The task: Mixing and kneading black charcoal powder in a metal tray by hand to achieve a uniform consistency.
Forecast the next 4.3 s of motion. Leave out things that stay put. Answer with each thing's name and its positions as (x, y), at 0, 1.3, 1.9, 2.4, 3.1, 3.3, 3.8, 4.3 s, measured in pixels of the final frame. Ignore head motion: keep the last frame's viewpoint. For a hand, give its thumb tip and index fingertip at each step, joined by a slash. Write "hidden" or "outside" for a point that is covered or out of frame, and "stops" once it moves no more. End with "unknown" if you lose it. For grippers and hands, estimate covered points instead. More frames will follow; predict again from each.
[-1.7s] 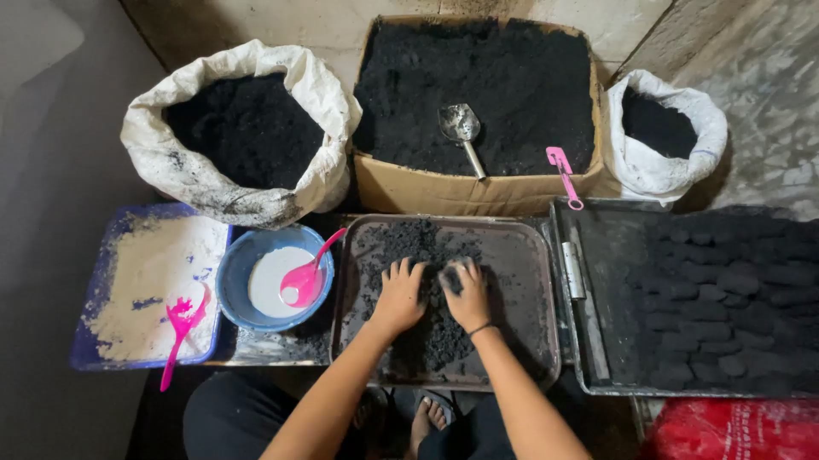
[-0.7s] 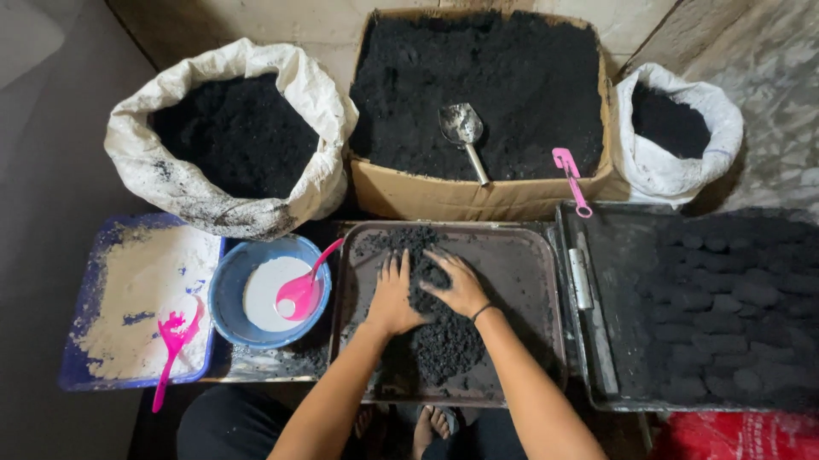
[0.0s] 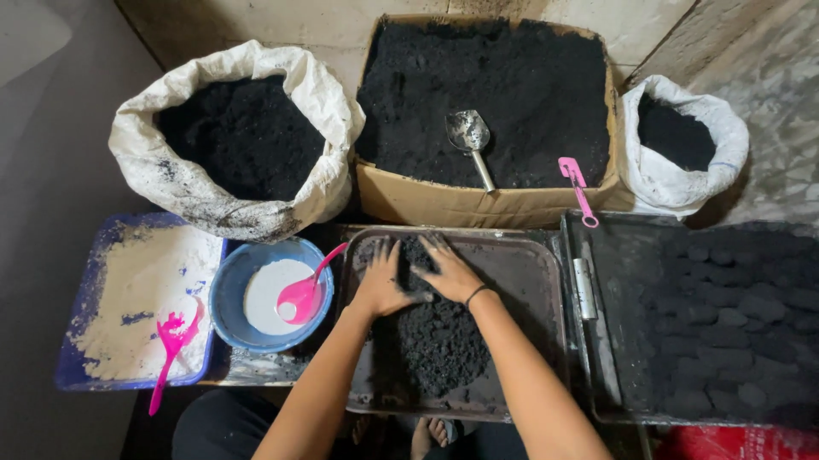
damp black charcoal mixture: (433, 317) (433, 301) (432, 292) (429, 286) (426, 282) (426, 281) (429, 278) (439, 286)
left hand: (429, 299)/(399, 240) (432, 358)/(432, 284) (423, 361)/(391, 274) (420, 364)/(396, 282) (413, 333)/(393, 280) (406, 330)/(398, 285) (391, 305)/(393, 279) (438, 306)/(417, 266)
right hand: (413, 268)/(417, 237) (443, 348)/(448, 293) (450, 339)/(478, 278) (449, 353)/(457, 284) (442, 321)/(452, 268) (450, 319)/(449, 275) (469, 304)/(456, 272) (455, 303)/(462, 255)

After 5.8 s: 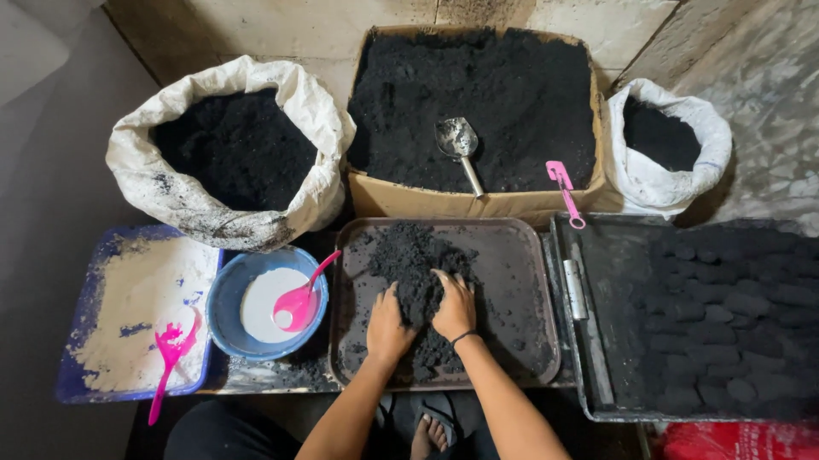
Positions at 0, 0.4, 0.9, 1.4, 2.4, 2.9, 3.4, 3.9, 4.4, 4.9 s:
damp black charcoal mixture: (420, 281) (419, 282) (422, 287) (423, 291) (422, 286) (420, 293) (425, 296) stops
left hand: (418, 319)/(393, 283) (408, 323)/(391, 290) (407, 341)/(389, 277) (411, 344)/(417, 259) (407, 316)/(406, 271) (403, 305)/(405, 269) (402, 287)/(406, 273) (404, 294)/(404, 256) (418, 294)/(415, 290) (404, 296)/(406, 267)
right hand: (435, 313)/(437, 273) (429, 309)/(434, 278) (440, 324)/(451, 276) (417, 337)/(430, 258) (424, 312)/(428, 270) (436, 301)/(431, 270) (454, 285)/(446, 267) (447, 287)/(446, 257) (445, 286)/(447, 275) (454, 285)/(453, 261)

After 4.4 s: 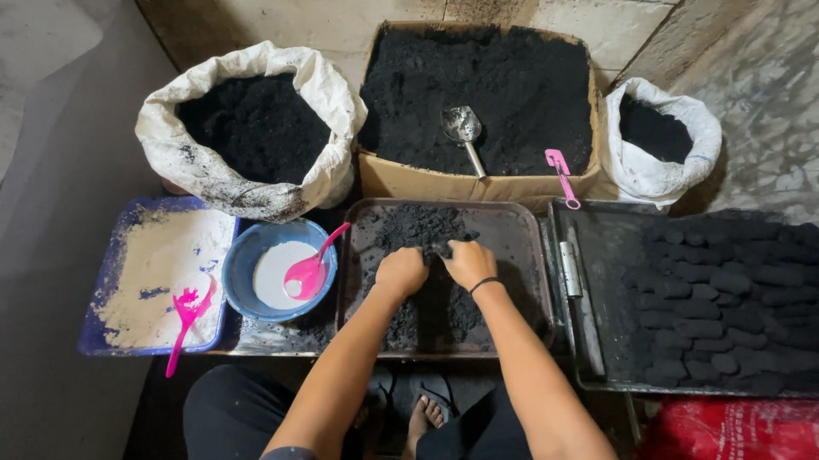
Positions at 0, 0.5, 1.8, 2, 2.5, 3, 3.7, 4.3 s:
left hand: (422, 265)/(419, 263) (409, 267)/(411, 240) (412, 280)/(411, 249) (407, 310)/(388, 255) (418, 311)/(400, 252) (415, 317)/(399, 243) (388, 340)/(385, 262) (414, 315)/(400, 261)
right hand: (448, 258)/(449, 249) (456, 259)/(456, 237) (446, 279)/(447, 260) (445, 280)/(442, 266) (446, 267)/(445, 252) (445, 290)/(447, 247) (447, 336)/(456, 268) (443, 324)/(453, 258)

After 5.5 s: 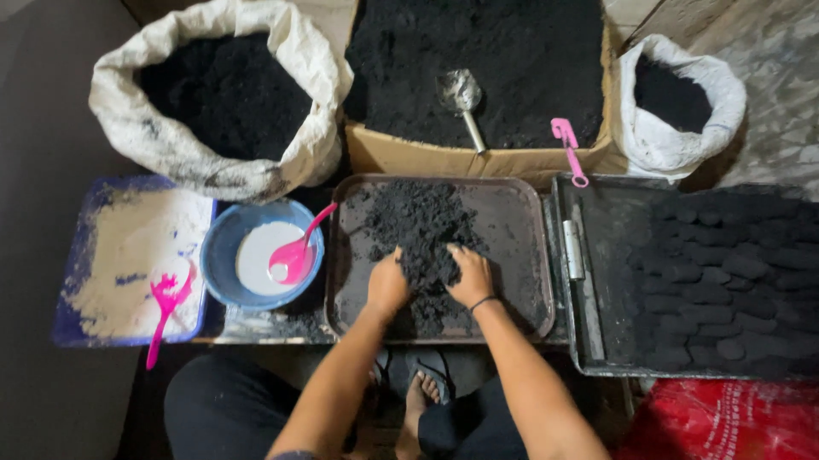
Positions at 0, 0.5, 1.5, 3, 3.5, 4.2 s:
left hand: (407, 269)/(404, 256) (408, 266)/(394, 227) (411, 264)/(400, 259) (419, 254)/(404, 243) (406, 203)/(371, 180) (434, 237)/(390, 180)
right hand: (449, 281)/(448, 248) (453, 266)/(456, 226) (439, 242)/(446, 222) (428, 250)/(440, 226) (437, 211)/(455, 183) (407, 206)/(417, 169)

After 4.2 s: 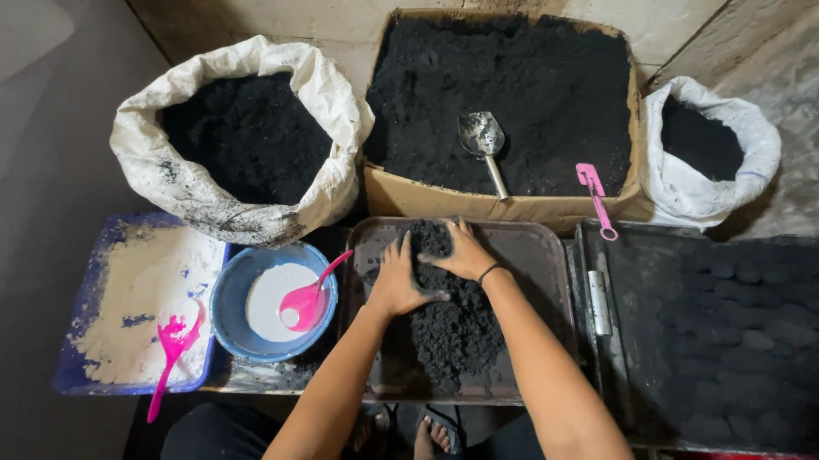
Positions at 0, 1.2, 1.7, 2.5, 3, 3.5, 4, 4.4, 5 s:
left hand: (454, 296)/(409, 231) (446, 287)/(408, 230) (446, 283)/(412, 252) (449, 357)/(429, 284) (433, 355)/(397, 269) (434, 312)/(412, 260) (440, 312)/(417, 267) (422, 321)/(422, 267) (447, 340)/(435, 289)
right hand: (426, 259)/(437, 219) (387, 269)/(416, 227) (400, 272)/(419, 245) (436, 338)/(440, 296) (442, 298)/(471, 247) (423, 298)/(448, 250) (428, 294)/(445, 256) (431, 309)/(444, 257) (455, 320)/(447, 290)

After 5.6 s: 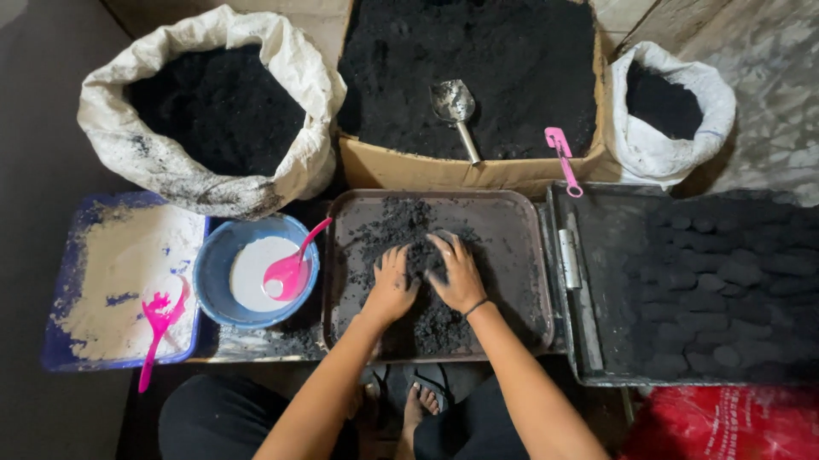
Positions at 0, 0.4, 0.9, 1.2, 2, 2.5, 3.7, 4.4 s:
left hand: (419, 278)/(410, 248) (416, 268)/(397, 233) (406, 302)/(373, 256) (419, 317)/(371, 264) (423, 287)/(374, 260) (417, 287)/(372, 264) (417, 285)/(376, 264) (402, 280)/(376, 261)
right hand: (430, 270)/(428, 236) (482, 228)/(498, 213) (494, 296)/(522, 275) (500, 336)/(528, 314) (496, 290)/(515, 271) (503, 351)/(529, 324) (483, 283)/(487, 270) (444, 345)/(460, 340)

